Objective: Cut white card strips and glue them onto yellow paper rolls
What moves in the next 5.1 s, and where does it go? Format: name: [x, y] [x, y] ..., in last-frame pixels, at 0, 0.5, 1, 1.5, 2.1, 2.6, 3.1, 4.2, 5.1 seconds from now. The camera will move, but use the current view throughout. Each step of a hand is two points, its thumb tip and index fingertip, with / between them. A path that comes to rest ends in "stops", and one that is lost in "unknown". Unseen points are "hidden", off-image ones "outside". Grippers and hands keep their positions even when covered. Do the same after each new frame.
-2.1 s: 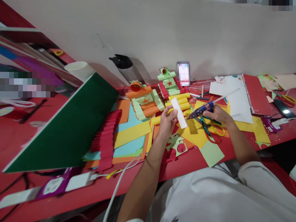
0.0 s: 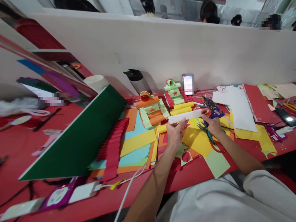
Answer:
white card strip: [185, 116] [197, 113] [196, 125] [194, 127] [193, 129] [187, 125] [185, 125] stops
blue hot glue gun: [213, 108] [222, 103] [218, 108] [211, 112] [208, 117] [215, 110] [208, 111] [208, 111] [206, 113]
left hand: [185, 118]/[179, 116] [174, 119]/[175, 111] [178, 119]/[170, 113] [189, 125]/[189, 120] [190, 134]/[191, 131] [191, 129]/[187, 125] [189, 128]/[186, 120] [189, 130]/[185, 121] [187, 131]/[183, 119]
right hand: [201, 115]/[202, 114] [208, 109]/[209, 110] [206, 116]/[209, 114] [201, 121]/[202, 117] [199, 124]/[202, 119] [207, 114]/[207, 113] [208, 111]/[207, 116] [206, 111]/[209, 116] [204, 113]/[209, 119]

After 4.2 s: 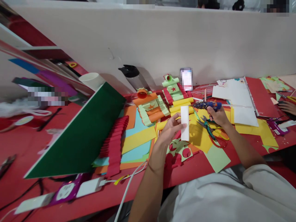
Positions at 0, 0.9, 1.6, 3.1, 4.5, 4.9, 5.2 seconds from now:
white card strip: [185, 123] [184, 123] [184, 122] [180, 119] [179, 118] stops
blue hot glue gun: [208, 106] [206, 109] [206, 110] [203, 115] [202, 117] [203, 118] [203, 119]
left hand: [188, 126]/[184, 117] [186, 128]/[182, 115] [187, 126]/[184, 116] [183, 119]/[178, 113] [183, 119]/[178, 114] [182, 118]/[177, 113] [181, 117]/[178, 112]
right hand: [205, 106]/[209, 111] [204, 109]/[209, 115] [204, 111]/[205, 111] [202, 117]/[206, 118] [201, 119]/[207, 119] [202, 122]/[206, 121] [202, 123]/[208, 121]

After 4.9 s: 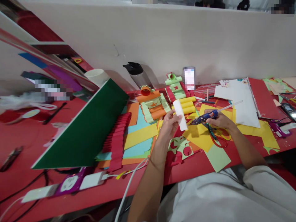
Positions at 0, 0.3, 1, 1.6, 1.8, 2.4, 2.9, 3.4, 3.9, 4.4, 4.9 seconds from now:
white card strip: [180, 115] [180, 115] [180, 115] [184, 118] [186, 120] [188, 122] [186, 119] [184, 117] [180, 110] [178, 114] [177, 112]
blue hot glue gun: [204, 118] [204, 119] [204, 119] [206, 113] [207, 110] [210, 106] [212, 109] [224, 107] [221, 92] [220, 96] [221, 107]
left hand: [184, 116]/[179, 111] [183, 115]/[180, 111] [183, 116]/[180, 111] [188, 120]/[183, 113] [189, 123]/[185, 114] [191, 126]/[188, 116] [189, 121]/[184, 114] [188, 119]/[181, 113] [183, 112]/[175, 108] [183, 116]/[176, 112] [182, 116]/[174, 110]
right hand: [204, 122]/[207, 120] [203, 122]/[209, 120] [203, 122]/[209, 121] [204, 116]/[209, 116] [204, 113]/[209, 114] [207, 108]/[209, 110] [209, 109]/[211, 114] [229, 110]/[216, 115] [219, 106]/[220, 102] [221, 104]/[220, 101] [220, 115]/[219, 112]

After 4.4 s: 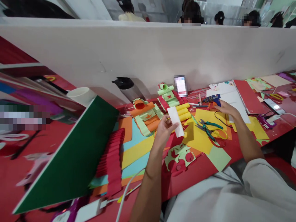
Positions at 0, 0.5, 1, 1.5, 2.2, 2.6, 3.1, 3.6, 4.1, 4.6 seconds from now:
white card strip: [176, 121] [174, 121] [182, 125] [180, 122] [175, 119] [176, 119] [177, 119] [180, 121] [189, 130] [189, 130]
blue hot glue gun: [212, 99] [218, 114] [208, 114] [207, 121] [215, 100] [222, 80] [206, 101] [211, 116] stops
left hand: [181, 123]/[174, 120] [181, 123]/[171, 118] [186, 129]/[179, 122] [186, 126]/[176, 118] [181, 123]/[171, 117] [181, 122]/[171, 117] [183, 123]/[174, 118] [186, 125]/[176, 119] [192, 134]/[188, 131] [193, 132]/[189, 131]
right hand: [214, 106]/[213, 104] [215, 117]/[214, 114] [210, 113]/[212, 112] [209, 120]/[210, 118] [215, 99]/[215, 98] [221, 86]/[226, 82] [209, 103]/[210, 99] [196, 113]/[194, 108] [192, 124]/[191, 114] [194, 125]/[193, 116]

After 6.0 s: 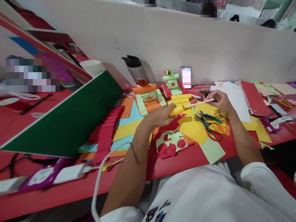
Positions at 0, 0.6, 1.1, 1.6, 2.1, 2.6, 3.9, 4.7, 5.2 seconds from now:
white card strip: [199, 103] [199, 104] [197, 105] [194, 106] [191, 108] [191, 109] hidden hidden hidden
yellow paper roll: [175, 111] [175, 111] [176, 112] [179, 111] [179, 113] [180, 113] [183, 112] [190, 101] [196, 99]
left hand: [176, 117]/[175, 110] [176, 116]/[176, 109] [176, 116]/[177, 109] [182, 115]/[179, 108] [183, 116]/[181, 111] [183, 117]/[181, 111] [184, 116]/[182, 111] [173, 101]/[172, 93] [182, 103]/[180, 101]
right hand: [206, 103]/[212, 100] [206, 104]/[211, 100] [204, 105]/[209, 101] [198, 108]/[203, 103] [196, 108]/[201, 104] [193, 111]/[198, 107] [189, 111]/[188, 110] [200, 101]/[202, 99] [204, 100]/[206, 98]

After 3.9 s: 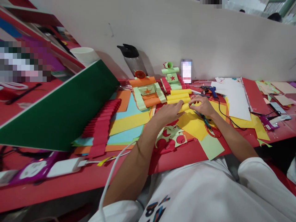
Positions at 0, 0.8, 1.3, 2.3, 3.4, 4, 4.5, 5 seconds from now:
yellow paper roll: [183, 108] [190, 96] [197, 95] [197, 95] [197, 97] [197, 99] [198, 98] [191, 99]
left hand: [183, 112]/[181, 107] [173, 95]/[172, 87] [182, 98]/[181, 96] [187, 105]/[183, 90] [189, 105]/[182, 97] [190, 105]/[185, 101] [187, 103]/[186, 102] [187, 104]/[182, 93]
right hand: [189, 106]/[188, 106] [200, 97]/[202, 95] [205, 96]/[207, 94] [205, 97]/[207, 95] [204, 99]/[206, 95] [203, 100]/[206, 97] [204, 101]/[205, 97] [204, 97]/[205, 94]

